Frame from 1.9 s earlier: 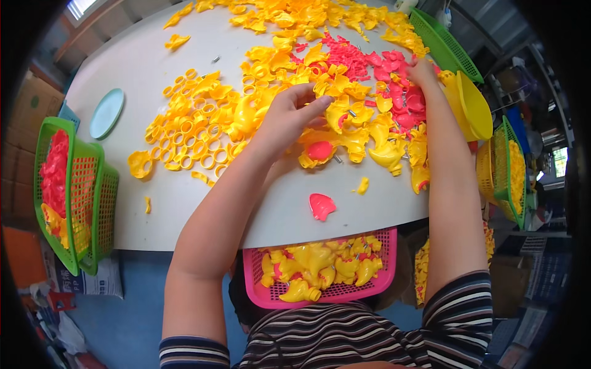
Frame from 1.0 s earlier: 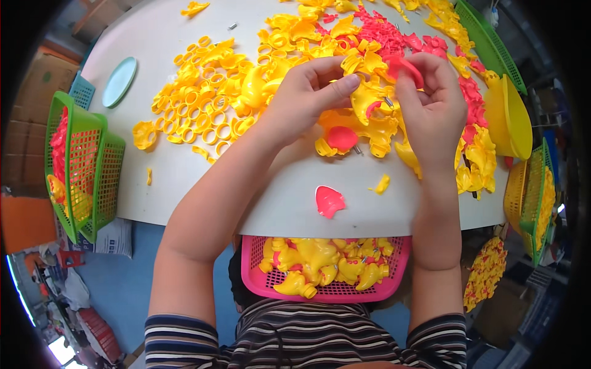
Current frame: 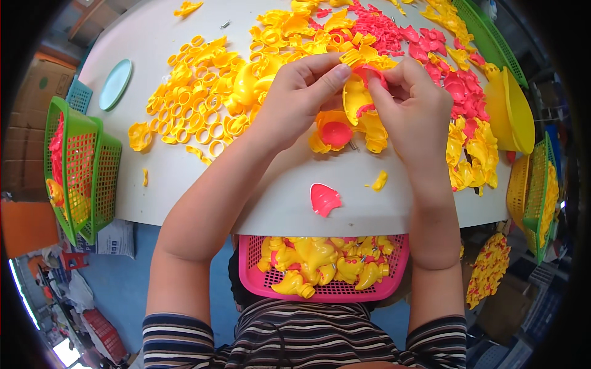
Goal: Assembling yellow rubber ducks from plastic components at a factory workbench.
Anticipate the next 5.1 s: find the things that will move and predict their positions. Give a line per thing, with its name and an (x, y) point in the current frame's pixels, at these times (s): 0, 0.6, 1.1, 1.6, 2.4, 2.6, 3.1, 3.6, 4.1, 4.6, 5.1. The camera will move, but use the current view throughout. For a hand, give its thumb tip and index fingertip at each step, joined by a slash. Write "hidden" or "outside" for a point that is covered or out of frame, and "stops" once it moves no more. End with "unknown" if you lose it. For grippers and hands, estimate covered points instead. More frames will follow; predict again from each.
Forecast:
yellow duck half shell: (356, 94) (344, 106) (332, 70) (341, 103) (354, 82) (354, 84) (357, 79) (347, 89) (332, 91) stops
red duck beak piece: (371, 76) (355, 85) (349, 66) (352, 89) (346, 62) (347, 64) (351, 58) (345, 65) (333, 65) (338, 66) (334, 63)
small metal pin: hidden hidden hidden hidden (379, 60) (374, 63) (379, 57) (374, 73) (360, 76) (366, 82) (355, 80)
left hand: (347, 68)/(356, 67) (342, 80)/(331, 70) (348, 73)/(347, 69) (347, 82)/(346, 77) (320, 42)/(355, 61) (319, 35)/(353, 62) (326, 35)/(360, 60) (311, 31)/(351, 62) (348, 73)/(345, 68) (350, 80)/(353, 69) (347, 74)/(349, 59)
right hand: (374, 79)/(387, 81) (366, 98)/(359, 83) (364, 86)/(354, 64) (358, 89)/(349, 77) (384, 60)/(374, 47) (383, 65)/(377, 55) (393, 63)/(386, 48) (388, 81)/(381, 75) (372, 86)/(367, 77) (372, 87)/(364, 80) (364, 78)/(356, 77)

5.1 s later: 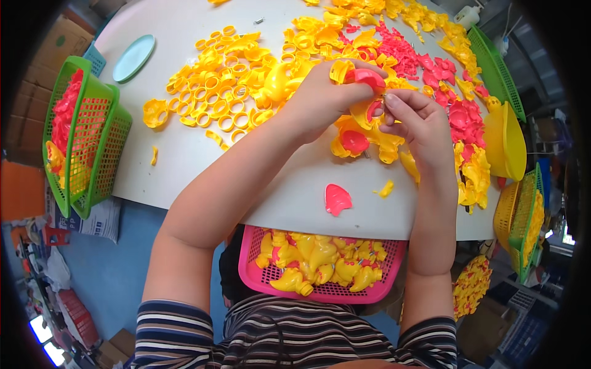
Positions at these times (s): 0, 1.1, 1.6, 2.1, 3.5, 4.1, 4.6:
yellow duck half shell: (358, 103) (352, 54) (352, 60) (350, 77) (373, 80) (374, 83) (385, 84)
red duck beak piece: (368, 79) (340, 60) (340, 66) (345, 64) (385, 87) hidden hidden
small metal pin: (382, 97) (333, 37) (323, 42) (332, 43) (405, 73) hidden hidden
matching yellow duck half shell: hidden (381, 16) (400, 39) (397, 87) (392, 66) (378, 82) (387, 84)
left hand: (379, 90)/(380, 78) (332, 42)/(342, 40) (334, 40)/(346, 43) (340, 43)/(351, 46) (389, 98)/(387, 55) (379, 73)/(371, 58) (380, 72)/(381, 52)
right hand: (390, 97)/(382, 94) (369, 9)/(381, 18) (425, 34)/(415, 39) (390, 94)/(405, 76) (415, 84)/(405, 57) (372, 104)/(389, 62) (404, 103)/(408, 69)

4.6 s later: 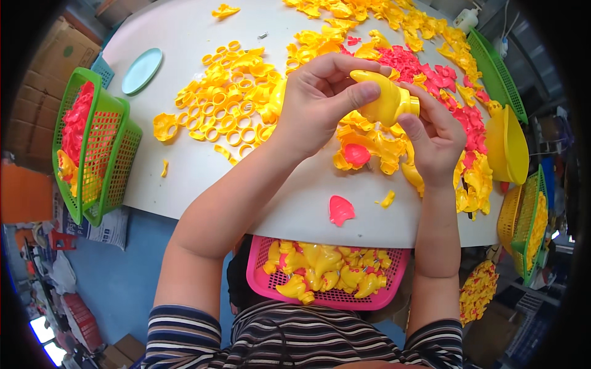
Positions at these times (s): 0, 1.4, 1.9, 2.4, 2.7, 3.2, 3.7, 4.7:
yellow duck half shell: (380, 98) (332, 67) (338, 67) (360, 82) (370, 92) (366, 81) stops
red duck beak piece: hidden (338, 52) (339, 55) (359, 73) (373, 88) (367, 76) stops
small metal pin: hidden (303, 57) (314, 61) (334, 73) (335, 75) (338, 77) (340, 80) hidden
matching yellow duck half shell: (382, 98) (330, 71) (341, 71) (362, 85) (366, 86) (364, 74) stops
yellow plastic ring: hidden hidden (375, 80) (402, 100) (391, 100) (394, 89) stops
left hand: (374, 87)/(376, 67) (337, 51)/(327, 54) (347, 58)/(328, 52) (363, 81)/(349, 66) (377, 104)/(361, 75) (369, 89)/(358, 62) (371, 91)/(359, 71) (369, 93)/(357, 65)
right hand: (399, 115)/(403, 81) (393, 107)/(394, 99) (373, 84)/(379, 80) (406, 86)/(400, 94) (387, 105)/(395, 92) (398, 95)/(399, 73) (397, 91)/(398, 72) (400, 86)/(389, 74)

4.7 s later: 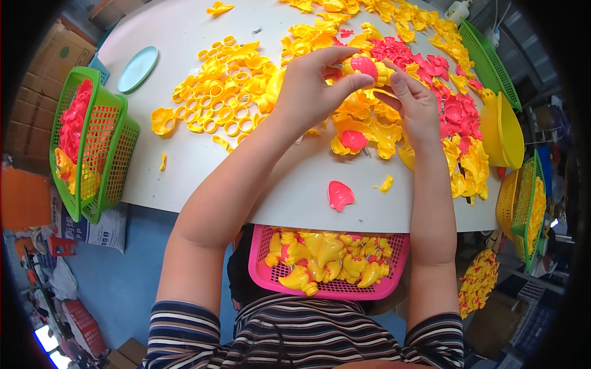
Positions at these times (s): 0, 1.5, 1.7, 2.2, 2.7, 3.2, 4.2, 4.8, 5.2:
yellow duck half shell: (362, 72) (333, 275) stops
red duck beak piece: (364, 67) (338, 272) stops
yellow duck half shell: hidden hidden (256, 74) (301, 81) (351, 98) (355, 92) (330, 86) stops
small metal pin: (367, 152) (367, 152) (367, 152) (367, 152) (367, 152) (367, 152) (377, 150) (359, 97) (349, 103)
left hand: (364, 80)/(352, 54) (312, 171)/(319, 147) (260, 84)/(250, 65) (287, 91)/(284, 77) (321, 104)/(329, 103) (322, 102)/(335, 99) (332, 92)/(323, 85) (330, 94)/(325, 78) (334, 95)/(325, 81)
right hand: (395, 73)/(383, 62) (392, 77)/(389, 74) (390, 79)/(387, 76) (385, 84)/(384, 79) (376, 84)/(362, 78) (371, 93)/(367, 75) (385, 148)/(390, 145) (370, 96)/(359, 93) (357, 107)/(353, 102)

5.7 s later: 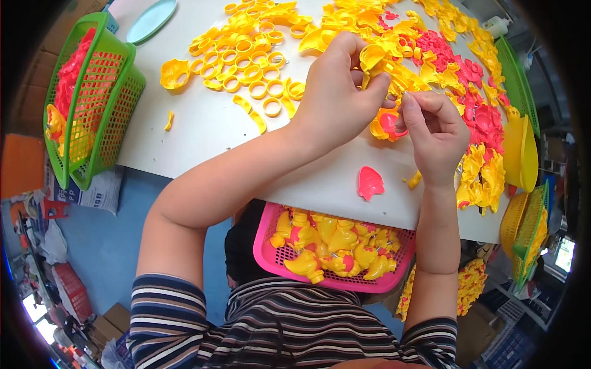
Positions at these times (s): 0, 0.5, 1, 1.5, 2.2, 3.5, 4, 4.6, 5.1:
yellow duck half shell: (384, 70) (383, 65) (375, 79) (369, 70) (368, 67) (364, 62) (357, 60) (355, 72) (361, 65)
small metal pin: (404, 94) (403, 94) (394, 92) (377, 93) (377, 93) (394, 54) (379, 48) (384, 70) (379, 86)
small red plastic insert: hidden hidden hidden hidden (447, 68) (394, 72) (376, 70) (364, 78) (356, 80)
left hand: (390, 76)/(376, 57) (396, 81)/(383, 57) (379, 72)/(371, 63) (366, 64)/(367, 67) (368, 64)/(367, 60) (368, 58)/(347, 54) (358, 55)/(343, 50) (357, 58)/(341, 40) (362, 56)/(348, 39)
right hand: (409, 100)/(407, 99) (411, 98)/(410, 95) (420, 88)/(412, 81) (451, 67)/(451, 61) (451, 72)/(452, 73) (396, 84)/(401, 78) (383, 93)/(379, 70) (470, 51)/(467, 49) (457, 63)/(465, 66)

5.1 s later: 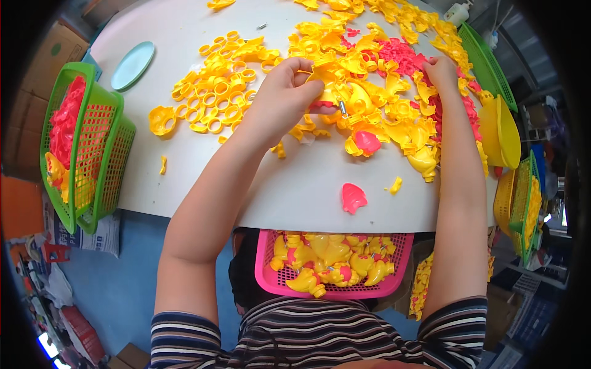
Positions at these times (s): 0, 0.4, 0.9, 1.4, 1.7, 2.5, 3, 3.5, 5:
yellow duck half shell: (325, 90) (334, 92) (332, 92) (329, 89) (328, 84) (328, 101) (328, 103) (306, 75) (311, 65)
small metal pin: (343, 108) (350, 107) hidden hidden hidden (346, 114) (349, 107) (334, 75) hidden
small red plastic insert: (322, 105) (335, 106) hidden hidden hidden (333, 112) (327, 106) (317, 85) hidden
red duck beak piece: (428, 68) (357, 73) (345, 83) (339, 81) (336, 81) (339, 89) (337, 81) (314, 61) (312, 48)
left hand: (324, 84)/(310, 67) (325, 90)/(315, 64) (331, 95)/(321, 72) (327, 93)/(317, 70) (327, 89)/(312, 70) (330, 82)/(310, 75) (324, 81)/(318, 77) (309, 75)/(300, 47) (327, 76)/(302, 58)
right hand: (420, 63)/(428, 63) (370, 72)/(371, 65) (351, 89)/(362, 89) (346, 86)/(359, 88) (341, 85)/(356, 87) (352, 90)/(343, 83) (366, 74)/(353, 71) (433, 51)/(436, 54) (405, 92)/(414, 91)

